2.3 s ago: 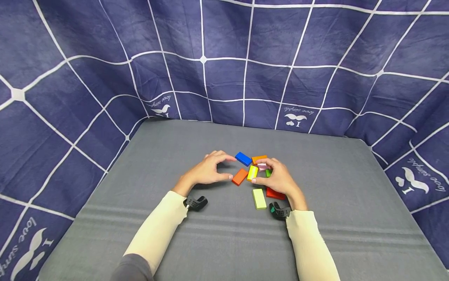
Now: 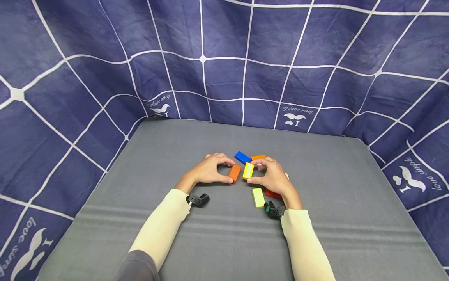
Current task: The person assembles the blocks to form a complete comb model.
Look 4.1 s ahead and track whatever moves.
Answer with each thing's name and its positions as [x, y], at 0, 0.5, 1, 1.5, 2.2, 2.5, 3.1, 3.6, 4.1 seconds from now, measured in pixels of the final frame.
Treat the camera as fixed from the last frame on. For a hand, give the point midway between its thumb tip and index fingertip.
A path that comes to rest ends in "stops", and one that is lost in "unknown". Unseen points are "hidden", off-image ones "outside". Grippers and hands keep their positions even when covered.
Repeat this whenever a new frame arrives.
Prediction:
red-orange rectangular block: [234, 173] [224, 168] [213, 163] [207, 157] [204, 156] [203, 158] [204, 160] stops
bright yellow rectangular block: [248, 171] [237, 167] [225, 169] [213, 172] [202, 178] stops
left hand: [232, 175] [221, 171] [211, 165] [204, 159] stops
right hand: [247, 174] [237, 170] [224, 173] [212, 175] [201, 181] [200, 181] [201, 180] stops

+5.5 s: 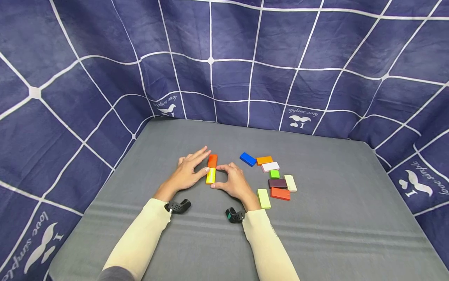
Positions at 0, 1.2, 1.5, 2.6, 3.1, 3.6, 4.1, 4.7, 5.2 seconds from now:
pale yellow-green rectangular block: [264, 198] [264, 198] [264, 198] [264, 198] [264, 194] [263, 193] [252, 190] [235, 182] [224, 179]
left hand: [207, 161] [210, 170] [210, 171] [211, 171] [211, 167] stops
right hand: [210, 179] [236, 181] [250, 186] [263, 201] [261, 198] [261, 197] [250, 194] [232, 186] [221, 182]

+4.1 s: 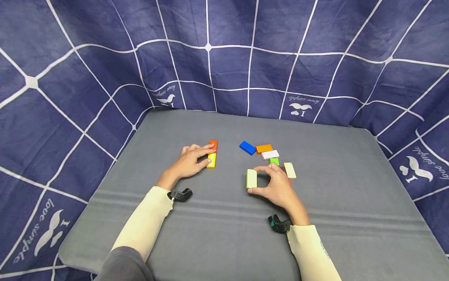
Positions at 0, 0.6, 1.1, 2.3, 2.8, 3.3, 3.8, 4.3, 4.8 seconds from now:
pale yellow-green rectangular block: [251, 179] [234, 171] [223, 168] [210, 175] stops
right hand: [249, 183] [231, 175] [220, 172] [206, 178] [205, 179] [204, 179] [205, 180] [209, 171] [222, 165]

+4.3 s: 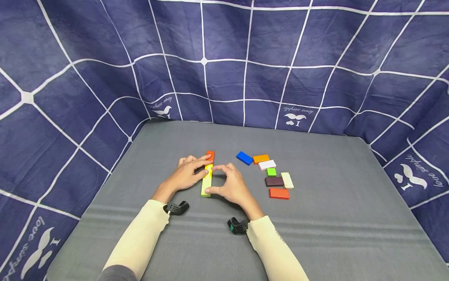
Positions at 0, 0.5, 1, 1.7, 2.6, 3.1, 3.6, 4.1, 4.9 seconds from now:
right hand: [206, 182] [219, 175] [244, 162] [265, 155] [274, 169] [273, 172] [273, 173] [271, 173] [269, 171]

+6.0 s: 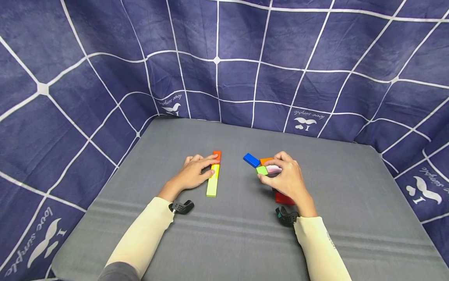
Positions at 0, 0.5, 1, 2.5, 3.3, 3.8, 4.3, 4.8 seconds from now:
small green square block: [262, 170] [242, 179] [223, 186] [208, 200] stops
right hand: [261, 172] [240, 181] [218, 190] [204, 205] [205, 205] [205, 205] [205, 202] [205, 199]

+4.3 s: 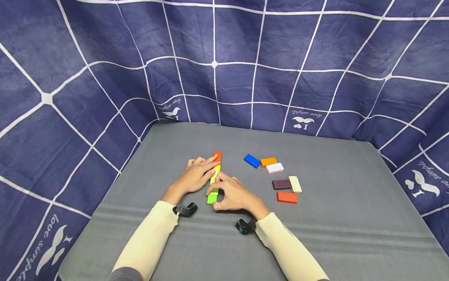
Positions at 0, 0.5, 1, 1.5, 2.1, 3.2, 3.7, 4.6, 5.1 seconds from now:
right hand: [207, 203] [207, 200] [216, 197] [228, 193] [258, 186] [294, 174] [296, 179] [294, 186] [295, 185]

